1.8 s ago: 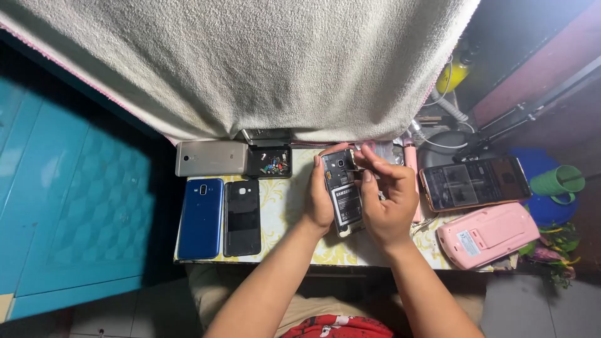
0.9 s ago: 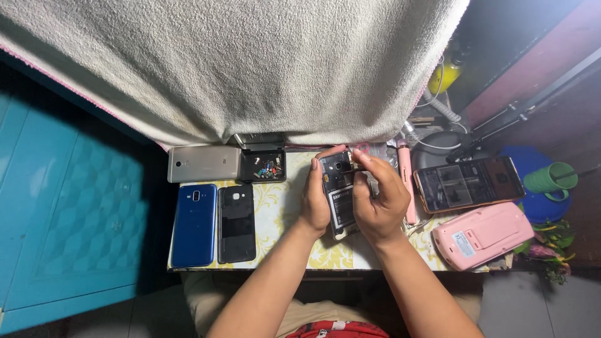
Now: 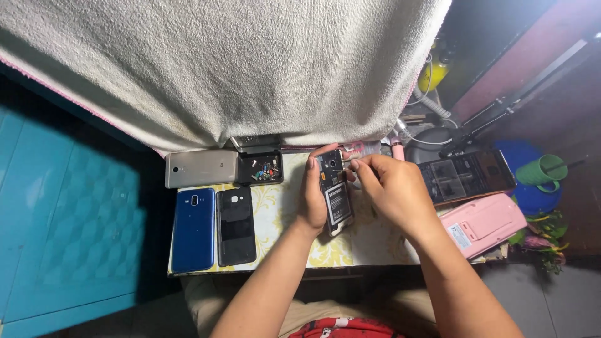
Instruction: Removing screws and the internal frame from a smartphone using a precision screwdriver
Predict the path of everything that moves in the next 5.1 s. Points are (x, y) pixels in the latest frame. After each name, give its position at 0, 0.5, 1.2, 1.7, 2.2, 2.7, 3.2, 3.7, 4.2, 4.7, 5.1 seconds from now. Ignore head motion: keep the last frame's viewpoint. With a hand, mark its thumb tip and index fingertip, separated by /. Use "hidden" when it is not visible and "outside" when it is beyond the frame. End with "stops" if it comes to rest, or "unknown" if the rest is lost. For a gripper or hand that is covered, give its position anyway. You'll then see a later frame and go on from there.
opened Samsung smartphone: (335, 191) (335, 194) (335, 193) (334, 193) (334, 193) (334, 192) (335, 191) (334, 193) (334, 192) (333, 193) (329, 162)
thin metal precision screwdriver: (347, 161) hidden hidden hidden hidden hidden hidden hidden hidden hidden (265, 209)
right hand: (358, 164)/(356, 172) (349, 174)/(354, 174) (351, 163)/(362, 175) (345, 170)/(355, 177) (346, 173)/(348, 173) (351, 164)/(352, 166) (351, 169)/(361, 173) (349, 157)/(360, 183) (350, 173)/(359, 177) (347, 178)/(352, 175) (280, 212)/(281, 205)

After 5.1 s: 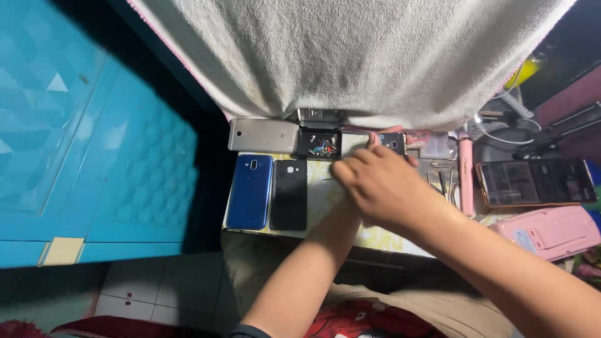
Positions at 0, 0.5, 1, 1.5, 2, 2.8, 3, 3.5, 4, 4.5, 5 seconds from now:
opened Samsung smartphone: (392, 145) (391, 171) (387, 146) (388, 171) stops
thin metal precision screwdriver: (329, 178) (356, 173) (383, 167) (411, 161) (406, 161) hidden hidden hidden hidden hidden hidden
left hand: (367, 135)/(394, 130) (370, 134)/(397, 129) (366, 141)/(395, 128) (370, 142)/(399, 123) (373, 141)/(402, 121) (374, 143)/(395, 122) (373, 143)/(393, 123) (370, 139)/(392, 121) (368, 139)/(393, 129) stops
right hand: (344, 183)/(344, 177) (290, 194)/(303, 199) (356, 190)/(359, 170) (414, 167)/(412, 165) (407, 165)/(408, 163) (417, 153)/(422, 175) (407, 157)/(416, 173) (398, 157)/(405, 140) (401, 159)/(415, 140) (406, 160)/(417, 148) (407, 163)/(415, 152)

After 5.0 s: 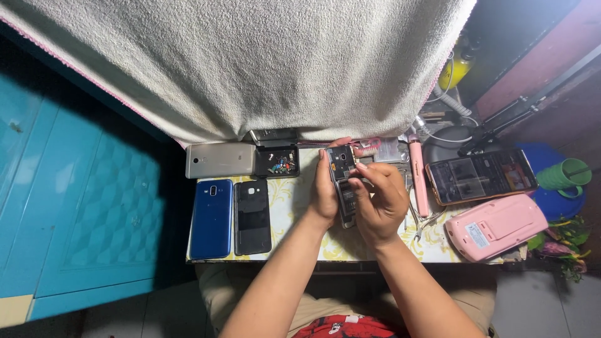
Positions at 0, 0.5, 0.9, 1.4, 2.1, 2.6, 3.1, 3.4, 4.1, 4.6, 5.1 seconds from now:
opened Samsung smartphone: (344, 184) (344, 184) (344, 183) (344, 185) (342, 184) (342, 183) (344, 185) (343, 186) (339, 165) (344, 180) (344, 184)
right hand: (357, 177)/(362, 166) (361, 175)/(361, 162) (358, 175)/(364, 161) (352, 168)/(355, 154) (362, 171)/(357, 154) (364, 167)/(362, 148) (349, 171)/(352, 186) (345, 176)/(348, 187) (342, 191)/(349, 194) (263, 204)/(258, 201) (250, 235)/(254, 205)

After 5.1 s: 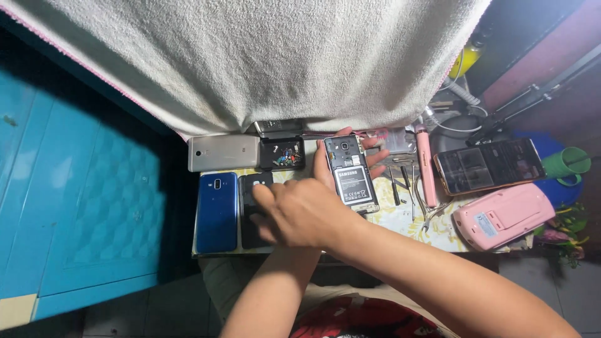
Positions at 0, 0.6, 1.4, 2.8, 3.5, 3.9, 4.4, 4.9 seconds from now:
thin metal precision screwdriver: hidden (381, 165) (378, 161) (376, 145) (376, 147) (376, 146) (378, 145) hidden
right hand: (260, 228)/(264, 198) (386, 169)/(390, 163) (393, 167)/(387, 160) (379, 158)/(381, 145) (386, 158)/(386, 142) (384, 157)/(386, 145) (387, 156)/(389, 139) (388, 163)/(388, 145)

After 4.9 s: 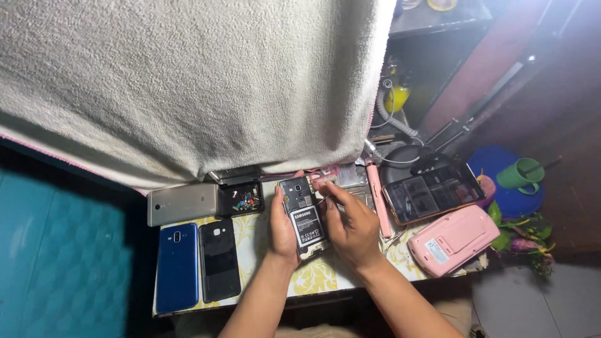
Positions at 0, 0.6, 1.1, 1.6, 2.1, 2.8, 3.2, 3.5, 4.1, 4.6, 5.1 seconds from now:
opened Samsung smartphone: (303, 217) (303, 219) (302, 218) (301, 216) (301, 216) (302, 216) (306, 218) (304, 215) (312, 207) (302, 209) (294, 202)
thin metal precision screwdriver: hidden hidden hidden (318, 187) (317, 189) hidden hidden hidden hidden hidden (335, 207)
left hand: (277, 187)/(303, 170) (276, 189)/(301, 176) (275, 188)/(299, 174) (273, 188)/(298, 173) (275, 188)/(299, 172) (277, 189)/(299, 173) (284, 182)/(297, 171) (271, 188)/(293, 178) (281, 182)/(303, 168) (276, 195)/(302, 178) (271, 192)/(291, 172)
right hand: (331, 200)/(329, 184) (323, 203)/(321, 197) (326, 201)/(324, 189) (329, 197)/(326, 185) (325, 198)/(325, 182) (325, 205)/(313, 189) (323, 206)/(331, 208) (299, 206)/(301, 194) (224, 254)/(240, 257) (212, 299)/(206, 264) (353, 217)/(338, 202)

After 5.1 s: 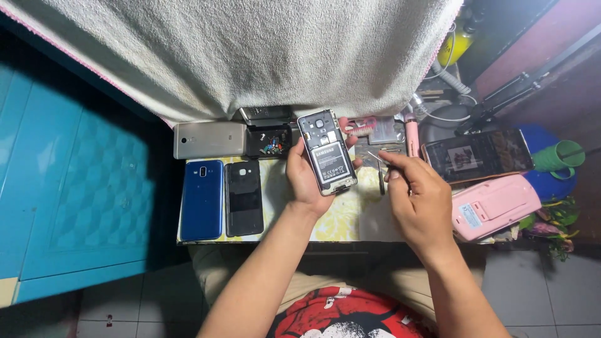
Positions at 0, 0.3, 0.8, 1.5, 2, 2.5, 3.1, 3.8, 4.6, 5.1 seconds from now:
thin metal precision screwdriver: (377, 158) (370, 166) (358, 185) (350, 187) (346, 190) (343, 194) hidden hidden hidden hidden
left hand: (304, 139)/(327, 120) (303, 138)/(329, 120) (302, 141)/(328, 122) (302, 141)/(328, 122) (304, 141)/(328, 123) (311, 145)/(338, 126) (316, 143)/(333, 122) (309, 142)/(333, 125) stops
right hand: (397, 171)/(381, 153) (385, 175)/(382, 169) (376, 187)/(366, 186) (364, 194)/(359, 191) (360, 198)/(355, 192) (352, 203)/(350, 197) (349, 190)/(355, 204) (349, 186)/(358, 206) (345, 191)/(348, 186) (344, 192)/(344, 175)

